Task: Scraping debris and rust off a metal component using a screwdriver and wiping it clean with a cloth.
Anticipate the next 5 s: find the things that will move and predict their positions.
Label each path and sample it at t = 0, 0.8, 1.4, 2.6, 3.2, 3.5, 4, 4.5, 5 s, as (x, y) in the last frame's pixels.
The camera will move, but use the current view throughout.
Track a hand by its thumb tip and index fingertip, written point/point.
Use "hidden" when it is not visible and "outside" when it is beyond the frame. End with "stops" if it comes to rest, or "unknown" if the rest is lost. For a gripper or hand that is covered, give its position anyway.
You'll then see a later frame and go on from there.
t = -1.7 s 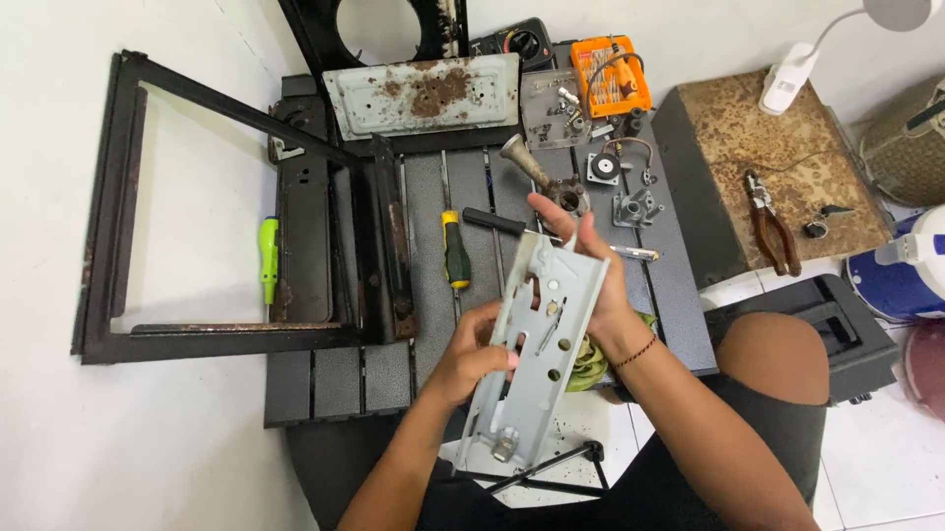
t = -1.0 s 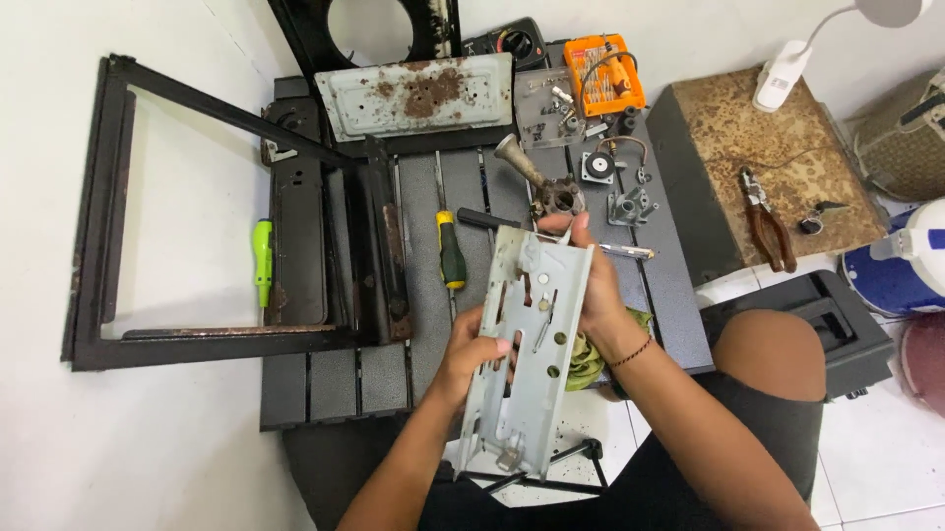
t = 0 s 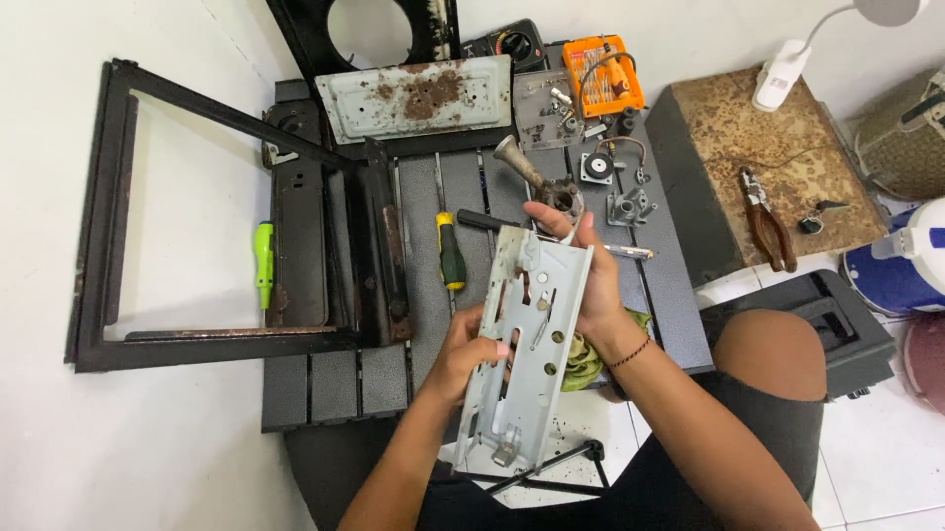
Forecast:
light grey slotted metal bracket: (526, 350) (522, 347) (472, 342) (513, 403) (502, 394) (507, 392) (490, 389) (488, 340) (504, 347)
green cloth: (585, 363) (585, 363) (563, 351) (593, 333) (557, 316) (586, 291) (532, 323) (543, 363) (523, 402)
left hand: (511, 350)/(517, 334) (505, 340)/(514, 327) (439, 311)/(459, 341) (528, 370)/(546, 294) (510, 344)/(540, 304) (520, 357)/(551, 317) (491, 324)/(531, 308) (470, 309)/(503, 314) (483, 336)/(522, 287)
right hand: (588, 217)/(531, 209) (590, 214)/(547, 217) (588, 365)/(549, 348) (581, 295)/(581, 314) (557, 294)/(552, 280) (589, 249)/(584, 258) (500, 351)/(506, 338) (442, 481)/(446, 454) (436, 503)/(447, 481)

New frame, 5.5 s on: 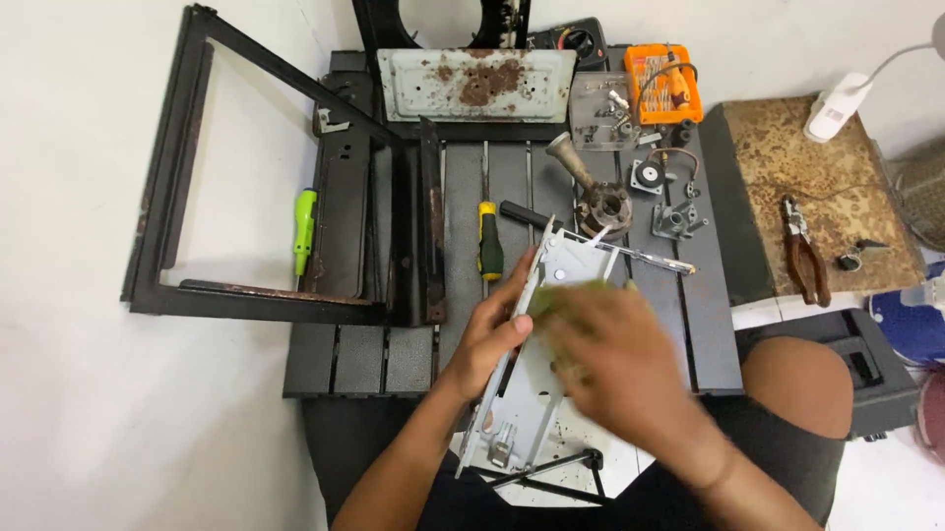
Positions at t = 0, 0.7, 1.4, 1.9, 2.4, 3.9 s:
light grey slotted metal bracket: (533, 354) (537, 350) (522, 320) (519, 287) (540, 244) (502, 232)
green cloth: (569, 305) (561, 342) (580, 474) (571, 429) (566, 340) (603, 339)
left hand: (531, 320)/(538, 254) (524, 328)/(523, 249) (500, 324)/(477, 241) (509, 294)/(495, 219) (557, 296)/(523, 210) (514, 294)/(471, 217)
right hand: (557, 351)/(539, 330) (587, 354)/(551, 323) (561, 436)/(521, 433) (577, 404)/(548, 370) (560, 361)/(559, 291) (578, 339)/(602, 326)

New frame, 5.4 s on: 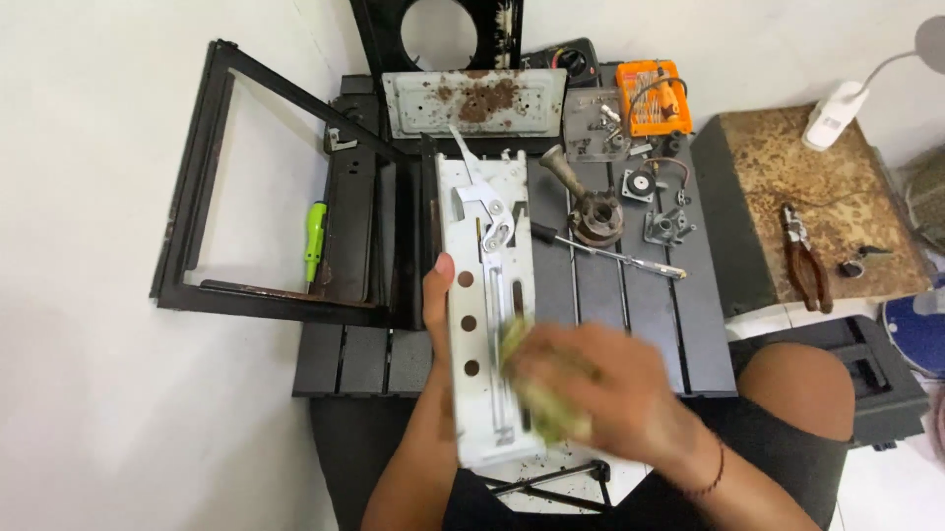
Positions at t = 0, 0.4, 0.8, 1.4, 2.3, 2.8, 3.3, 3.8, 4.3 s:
light grey slotted metal bracket: (489, 305) (483, 298) (483, 296) (525, 330) (538, 344) (531, 346) (555, 339) (560, 347) (538, 333)
green cloth: (537, 386) (501, 459) (612, 396) (610, 320) (651, 309) (633, 314) (670, 288) (682, 299) (682, 326)
left hand: (447, 259)/(508, 230) (436, 244)/(489, 215) (427, 239)/(469, 207) (490, 277)/(526, 271) (526, 299)/(582, 299) (515, 310)/(544, 282) (573, 326)/(584, 273) (589, 334)/(585, 272) (535, 314)/(555, 265)
right hand: (538, 365)/(509, 368) (499, 509)/(482, 476) (597, 419)/(576, 393) (593, 306)/(574, 288) (648, 270)/(653, 246) (617, 312)/(618, 274) (688, 275)/(672, 229) (700, 254)/(712, 209) (694, 269)/(682, 238)

